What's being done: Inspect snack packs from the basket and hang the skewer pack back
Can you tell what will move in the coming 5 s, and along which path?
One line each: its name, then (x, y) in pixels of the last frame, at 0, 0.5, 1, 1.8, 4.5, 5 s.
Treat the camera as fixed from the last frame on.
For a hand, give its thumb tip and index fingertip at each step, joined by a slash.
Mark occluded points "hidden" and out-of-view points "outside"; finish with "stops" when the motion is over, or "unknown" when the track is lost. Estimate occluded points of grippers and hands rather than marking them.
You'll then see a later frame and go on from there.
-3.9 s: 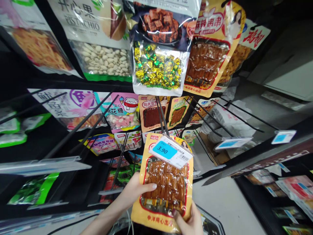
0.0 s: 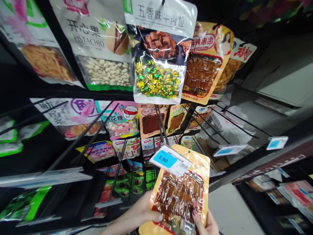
yellow-orange spicy skewer snack pack: (179, 195) (180, 194) (182, 192) (181, 191) (184, 197) (185, 199)
left hand: (160, 221)/(168, 195) (162, 217)/(166, 198) (159, 227)/(172, 192) (161, 223)/(169, 191) (163, 224)/(167, 213) (162, 225)/(167, 212)

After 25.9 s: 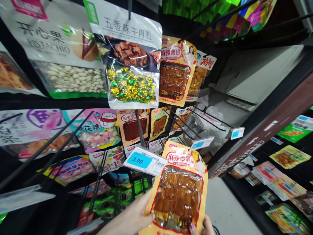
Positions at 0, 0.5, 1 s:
yellow-orange spicy skewer snack pack: (177, 193) (208, 202) outside
left hand: (155, 216)/(162, 188) (159, 219)/(167, 204) outside

